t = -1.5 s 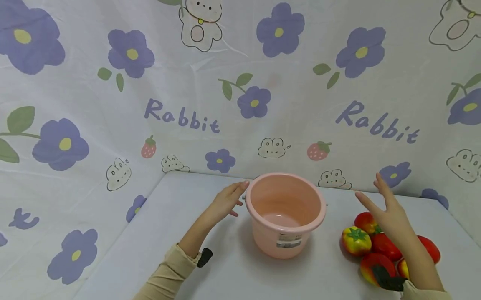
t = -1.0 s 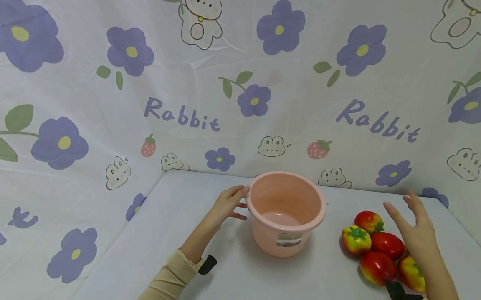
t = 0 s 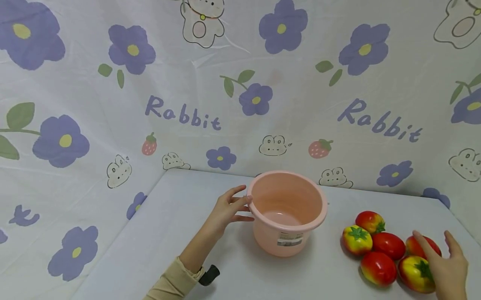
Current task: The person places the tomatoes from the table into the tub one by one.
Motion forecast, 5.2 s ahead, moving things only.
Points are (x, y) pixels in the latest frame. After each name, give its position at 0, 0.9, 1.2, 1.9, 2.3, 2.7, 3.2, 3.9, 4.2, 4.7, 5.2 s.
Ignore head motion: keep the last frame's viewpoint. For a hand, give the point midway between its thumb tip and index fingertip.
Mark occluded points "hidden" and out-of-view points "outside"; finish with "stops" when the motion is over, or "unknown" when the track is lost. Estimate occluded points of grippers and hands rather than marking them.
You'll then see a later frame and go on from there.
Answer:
red tomato with yellow end: (422, 247) (423, 247) (424, 245) (422, 221) (412, 210) (397, 195) (377, 179) (344, 164) (331, 160) (310, 153) (293, 152)
right hand: (423, 226) (419, 233) (421, 229) (419, 207) (407, 195) (393, 183) (373, 169) (345, 155) (332, 151) (312, 145) (296, 144)

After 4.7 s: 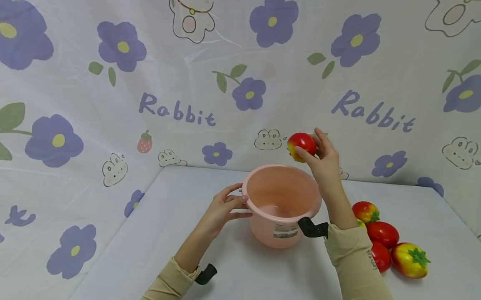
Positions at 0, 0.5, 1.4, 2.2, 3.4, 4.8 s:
red tomato with yellow end: (301, 147) (285, 146) (266, 148) (274, 208) stops
right hand: (305, 139) (289, 138) (271, 139) (271, 140) (295, 147) (349, 172)

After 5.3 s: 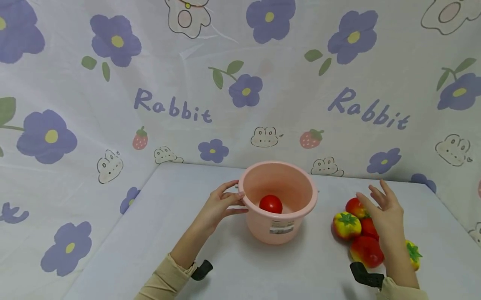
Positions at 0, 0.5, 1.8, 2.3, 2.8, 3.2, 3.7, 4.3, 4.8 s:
yellow-red tomato with green stem: (412, 256) (412, 256) (396, 254) (398, 252) (397, 237) (386, 221) (368, 200) (347, 180) (331, 172)
right hand: (364, 181) (392, 198) (394, 218) (396, 216) (395, 203) (385, 191) (368, 171) (349, 152) (334, 144)

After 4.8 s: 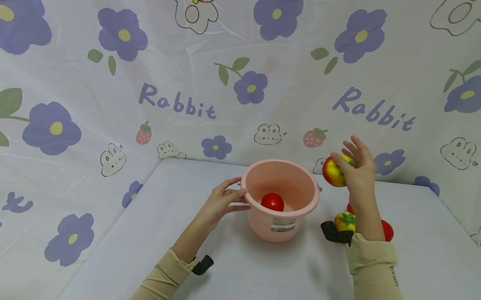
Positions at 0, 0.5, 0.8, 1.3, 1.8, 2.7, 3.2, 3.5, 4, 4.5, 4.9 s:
yellow-red tomato with green stem: (338, 170) (317, 162) (308, 158) (291, 154) (276, 156) (261, 169) hidden hidden hidden hidden hidden
right hand: (338, 144) (317, 137) (308, 133) (291, 130) (277, 132) (264, 135) (264, 135) (267, 134) (279, 135) (300, 142) (314, 149)

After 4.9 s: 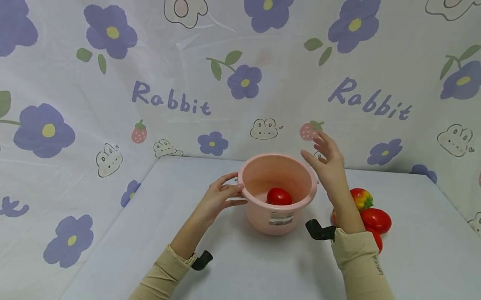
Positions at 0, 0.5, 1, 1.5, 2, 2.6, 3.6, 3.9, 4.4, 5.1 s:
oblong red tomato: (377, 220) (377, 220) (377, 220) (377, 220) (377, 220) (375, 218) (379, 213) (381, 204) (371, 187) (344, 162)
right hand: (309, 142) (325, 150) (343, 162) (360, 175) (377, 190) (369, 198) (376, 189) (377, 182) (369, 167) (343, 143)

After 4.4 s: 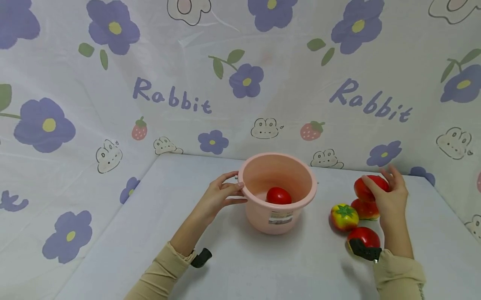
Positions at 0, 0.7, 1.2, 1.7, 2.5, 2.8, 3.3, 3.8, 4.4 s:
oblong red tomato: (371, 188) (345, 163) (324, 149) (301, 145) (264, 147) (257, 149) (262, 193) stops
right hand: (369, 168) (344, 144) (323, 132) (300, 129) (264, 130) (257, 132) (257, 134) (267, 135) (287, 137)

